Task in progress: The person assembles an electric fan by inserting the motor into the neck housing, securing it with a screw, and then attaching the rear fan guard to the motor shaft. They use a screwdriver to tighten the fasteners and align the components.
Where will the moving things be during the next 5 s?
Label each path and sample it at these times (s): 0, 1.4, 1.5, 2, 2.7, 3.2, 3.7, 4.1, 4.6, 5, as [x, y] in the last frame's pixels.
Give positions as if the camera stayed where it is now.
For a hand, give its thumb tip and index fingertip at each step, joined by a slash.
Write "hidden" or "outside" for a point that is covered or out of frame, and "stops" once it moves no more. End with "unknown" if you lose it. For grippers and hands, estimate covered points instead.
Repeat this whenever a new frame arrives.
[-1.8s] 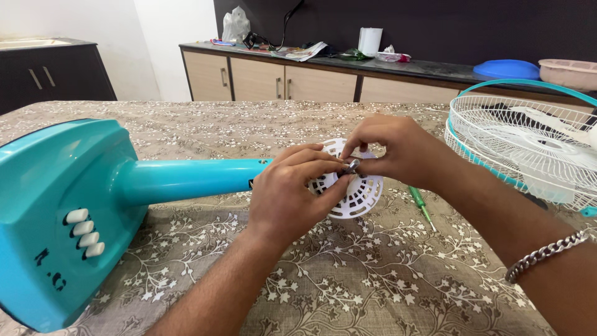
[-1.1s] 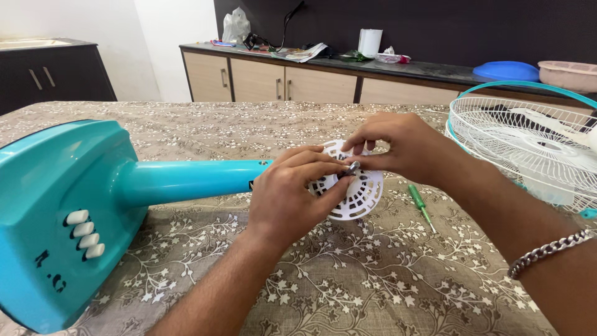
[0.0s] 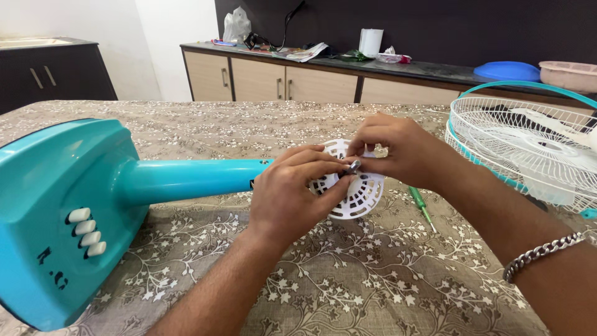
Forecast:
small metal screw: hidden hidden hidden hidden [468, 211] [468, 211] [466, 210] [442, 196] [404, 174] [393, 163]
right hand: [356, 169]/[349, 155] [355, 163]/[345, 152] [358, 162]/[348, 148] [358, 155]/[362, 135] [471, 173]/[475, 171] [467, 206]/[480, 204] [465, 212]/[468, 208] [432, 186]/[428, 192] [413, 175]/[404, 174] [407, 165]/[398, 163]

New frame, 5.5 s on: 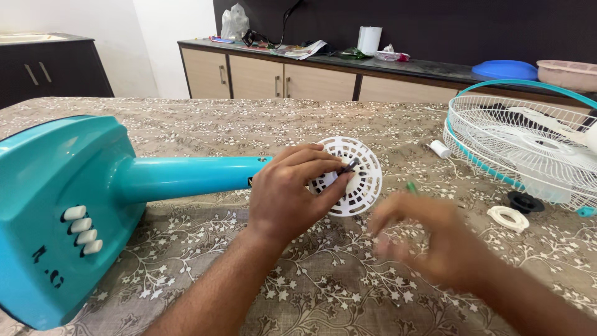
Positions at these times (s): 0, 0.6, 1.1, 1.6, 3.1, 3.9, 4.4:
right hand: [383, 255]/[374, 242] outside/[317, 316] [392, 256]/[389, 236] [396, 265]/[396, 260] [376, 271]/[355, 240] [400, 253]/[388, 247] [414, 250]/[415, 245]

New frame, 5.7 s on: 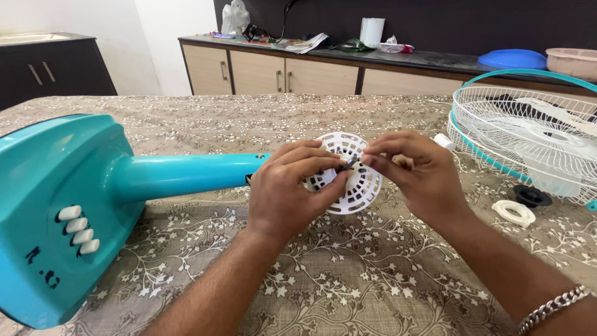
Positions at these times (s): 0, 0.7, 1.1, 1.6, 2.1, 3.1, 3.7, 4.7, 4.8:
small metal screw: [362, 156] [355, 172] [355, 171] [359, 173] [357, 171] [362, 172] stops
small metal screw: hidden hidden hidden hidden hidden [458, 206] [430, 143] [341, 200] [341, 199]
right hand: [369, 163]/[366, 154] [362, 180]/[362, 170] [361, 180]/[361, 170] [363, 184]/[366, 167] [362, 180]/[359, 166] [457, 206]/[465, 204] [431, 166]/[431, 171] [351, 207]/[353, 193] [348, 208]/[351, 194]

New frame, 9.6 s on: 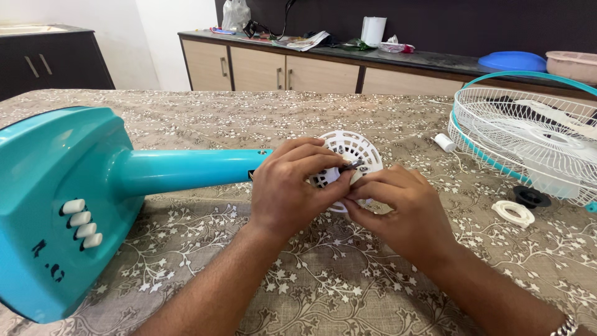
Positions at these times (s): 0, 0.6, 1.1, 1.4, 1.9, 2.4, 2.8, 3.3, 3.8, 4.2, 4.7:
right hand: [347, 208]/[353, 194] [347, 209]/[354, 199] [350, 205]/[361, 199] [353, 202]/[360, 189] [347, 205]/[354, 188] [349, 202]/[357, 187] [355, 197]/[358, 185] [353, 199]/[356, 184] [350, 210]/[353, 195] [355, 198]/[358, 185] [350, 200]/[359, 187]

